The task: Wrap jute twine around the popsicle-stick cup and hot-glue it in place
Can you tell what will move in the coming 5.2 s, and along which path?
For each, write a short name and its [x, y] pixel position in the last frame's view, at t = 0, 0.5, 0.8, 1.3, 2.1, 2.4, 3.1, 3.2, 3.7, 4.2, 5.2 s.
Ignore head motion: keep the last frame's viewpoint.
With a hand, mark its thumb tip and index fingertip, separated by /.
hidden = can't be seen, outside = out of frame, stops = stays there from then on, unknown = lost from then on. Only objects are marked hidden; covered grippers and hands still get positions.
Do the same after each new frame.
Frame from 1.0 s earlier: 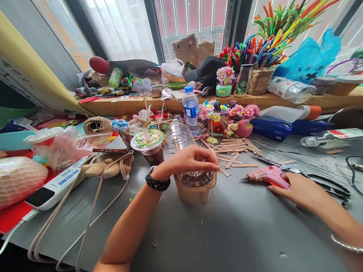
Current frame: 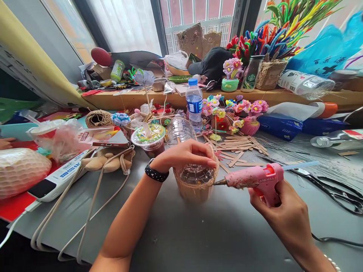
pink hot glue gun: [261, 179] [260, 180] [260, 180] [261, 179] [264, 175] [264, 174] [262, 171] [263, 170] [263, 170] [264, 168] [270, 160]
jute twine strand: [216, 169] [216, 168] [216, 169] [217, 168] [216, 161] stops
right hand: [252, 189]/[262, 187] [251, 190]/[260, 187] [252, 189]/[261, 187] [254, 189]/[263, 189] [256, 186]/[264, 184] [257, 185]/[265, 184] [255, 181]/[262, 181] [255, 181]/[262, 180] [256, 181]/[263, 181] [257, 180]/[263, 180] [258, 169]/[270, 176]

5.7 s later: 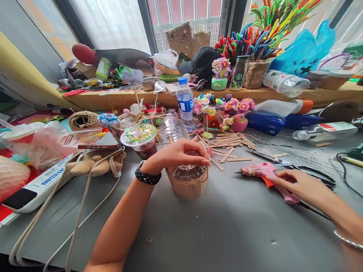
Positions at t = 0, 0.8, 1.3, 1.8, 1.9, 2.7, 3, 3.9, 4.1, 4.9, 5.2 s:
popsicle-stick cup: [188, 179] [190, 188] [194, 175] [196, 172] [196, 172] [191, 185] [195, 188] [195, 188] [195, 189] [194, 186] [195, 185]
jute twine strand: [206, 162] [219, 167] [220, 172] [219, 174] [220, 173] [218, 171] [222, 168] [218, 165] [218, 165] [214, 157] [214, 156]
left hand: [209, 165]/[204, 167] [218, 169]/[217, 172] [206, 196]/[205, 149] [196, 197]/[206, 150] [194, 195]/[205, 149] [185, 196]/[206, 147] [185, 196]/[211, 147] [182, 195]/[211, 151] [181, 194]/[210, 153] [179, 190]/[207, 153] [180, 191]/[208, 153]
right hand: [267, 176]/[277, 184] [212, 151]/[213, 156] [226, 153]/[229, 157] [225, 174]/[232, 167] [226, 175]/[229, 168] [227, 168]/[245, 160] [228, 165]/[248, 159] [220, 160]/[238, 158] [219, 161]/[236, 158] [217, 155]/[232, 155] [215, 154]/[229, 155]

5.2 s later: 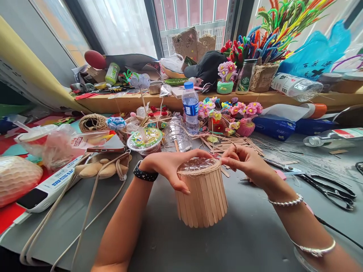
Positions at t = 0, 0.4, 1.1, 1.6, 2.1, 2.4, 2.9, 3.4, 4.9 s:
popsicle-stick cup: [201, 193] [202, 196] [207, 190] [205, 190] [204, 189] [204, 186] [204, 183] [204, 182] [194, 192]
jute twine strand: [221, 162] [220, 163] [223, 161] [221, 162] [221, 163] [222, 164] [221, 170] [221, 171] [209, 165]
left hand: [186, 199]/[215, 160] [187, 203]/[215, 162] [200, 202]/[220, 158] [193, 203]/[219, 160] [196, 202]/[219, 160] [196, 197]/[222, 163] [217, 205]/[218, 156] [215, 196]/[219, 162] [219, 182]/[221, 188]
right hand: [222, 161]/[236, 162] [222, 163]/[236, 163] [224, 159]/[239, 160] [222, 160]/[237, 161] [222, 162]/[237, 161] [222, 163]/[234, 162] [222, 171]/[235, 167] [222, 171]/[236, 166] [272, 188]/[285, 193]

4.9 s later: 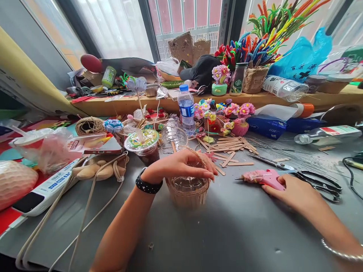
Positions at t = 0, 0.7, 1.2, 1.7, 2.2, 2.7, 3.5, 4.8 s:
pink hot glue gun: [267, 178] [255, 180] [254, 182] [254, 182] [255, 180] [256, 177] [254, 172] [267, 175]
jute twine strand: [203, 162] [199, 162] [199, 161] [199, 161] [199, 161] [199, 162] [195, 158] [199, 154]
left hand: [212, 178]/[214, 183] [205, 170]/[205, 176] [205, 167]/[203, 173] [205, 167]/[201, 174] [204, 166]/[200, 174] [203, 167]/[200, 174] [204, 171]/[202, 178] [210, 165]/[211, 168]
right hand: [265, 184]/[277, 189] [244, 188]/[255, 194] [244, 190]/[256, 198] [246, 191]/[257, 198] [248, 189]/[259, 200] [248, 188]/[258, 197] [248, 182]/[254, 186] [269, 177]/[278, 192]

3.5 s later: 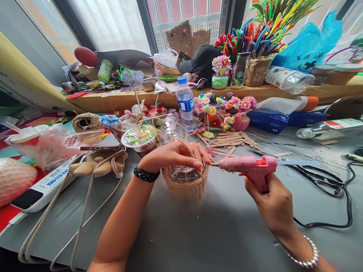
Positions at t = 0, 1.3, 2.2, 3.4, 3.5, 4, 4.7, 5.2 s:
popsicle-stick cup: [186, 180] [186, 181] [192, 176] [197, 190] [197, 190] [209, 191] [217, 189] [203, 157]
pink hot glue gun: [254, 168] [268, 170] [268, 174] stops
jute twine strand: [193, 153] [197, 150] [213, 177] [225, 167] [225, 166] [224, 150] [220, 147] [217, 150]
left hand: [203, 167]/[201, 174] [209, 160]/[210, 163] [201, 200]/[198, 147] [190, 194]/[207, 152] [190, 191]/[207, 152] [188, 180]/[212, 147] [192, 177]/[216, 142] [204, 182]/[212, 137]
right hand: [248, 178]/[254, 182] [269, 172]/[278, 187] [215, 172]/[223, 173] [234, 164]/[239, 164] [232, 160]/[237, 162] [226, 147]/[232, 150] [223, 144]/[230, 150] [224, 138]/[232, 125]

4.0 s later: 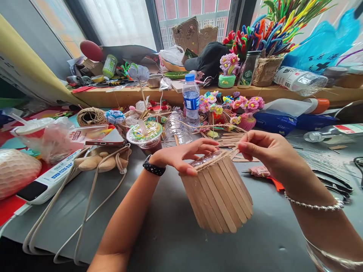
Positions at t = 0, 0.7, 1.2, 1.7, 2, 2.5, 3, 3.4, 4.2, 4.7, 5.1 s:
popsicle-stick cup: [218, 191] [227, 190] [211, 157] [218, 164] [218, 164] [215, 175] [215, 172] [216, 173] [219, 185] [212, 182] [211, 181]
jute twine strand: [234, 150] [229, 147] [226, 149] [232, 159] [232, 159] [227, 182] [231, 144] [226, 142] [223, 146] [216, 147] [217, 145]
left hand: [197, 179]/[220, 147] [202, 177]/[225, 142] [212, 182]/[221, 137] [218, 192]/[226, 141] [215, 188]/[226, 141] [215, 193]/[229, 148] [205, 197]/[223, 139] [206, 198]/[225, 140] [194, 192]/[220, 141] [183, 188]/[213, 143] [185, 176]/[197, 140]
right hand: [237, 147]/[243, 151] [234, 143]/[240, 150] [235, 138]/[243, 124] unknown

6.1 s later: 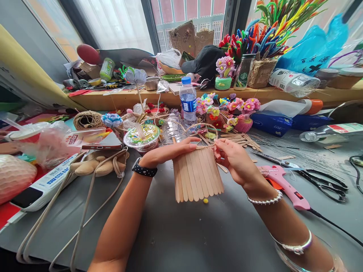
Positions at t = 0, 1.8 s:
popsicle-stick cup: [197, 174] [191, 169]
jute twine strand: [211, 146] [205, 154]
left hand: [198, 146]/[203, 142] [206, 161]/[203, 164]

